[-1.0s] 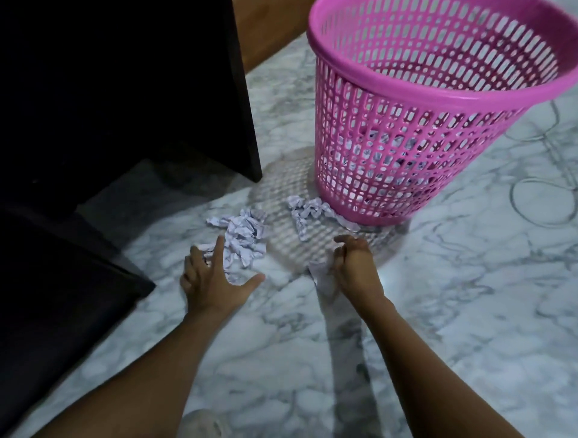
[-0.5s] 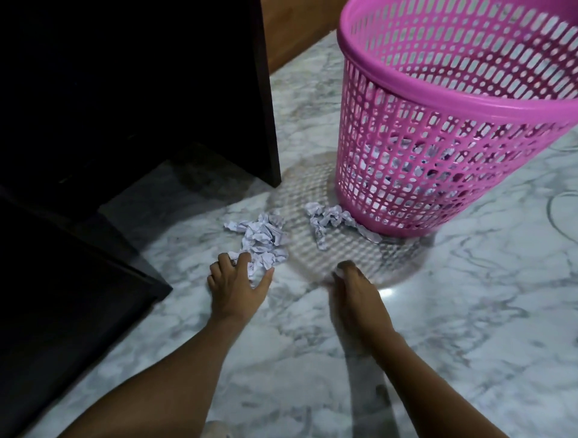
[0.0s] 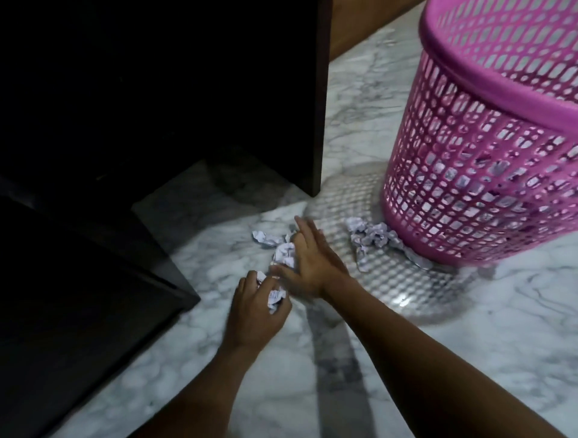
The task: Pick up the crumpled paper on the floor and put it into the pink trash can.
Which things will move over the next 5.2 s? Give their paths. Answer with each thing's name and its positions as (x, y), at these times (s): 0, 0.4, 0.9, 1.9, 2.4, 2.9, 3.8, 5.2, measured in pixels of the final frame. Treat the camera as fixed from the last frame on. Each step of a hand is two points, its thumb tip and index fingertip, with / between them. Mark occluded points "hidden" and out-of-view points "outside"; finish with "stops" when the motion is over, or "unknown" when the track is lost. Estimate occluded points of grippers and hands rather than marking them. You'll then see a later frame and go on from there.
pink plastic trash can: (492, 135) (492, 135) (492, 135) (492, 135) (492, 135) (492, 135) (492, 135) (416, 69)
crumpled white paper wad: (273, 294) (250, 236) (286, 229) (349, 282) (344, 300) (331, 234) hidden hidden
twisted crumpled white paper: (373, 238) (373, 238) (347, 227) (387, 258) (381, 270) (401, 242) outside hidden
left hand: (282, 296)/(276, 291) (259, 227)/(253, 247) (287, 225)/(285, 213) (351, 286)/(357, 253) (354, 299)/(346, 296) (348, 226)/(333, 251) outside/(533, 46) (390, 31)/(365, 53)
right hand: (272, 263)/(291, 236) (288, 264)/(285, 253) (345, 227)/(345, 215) (382, 265)/(384, 245) (379, 275)/(382, 254) (393, 259)/(391, 252) outside (505, 18)/outside

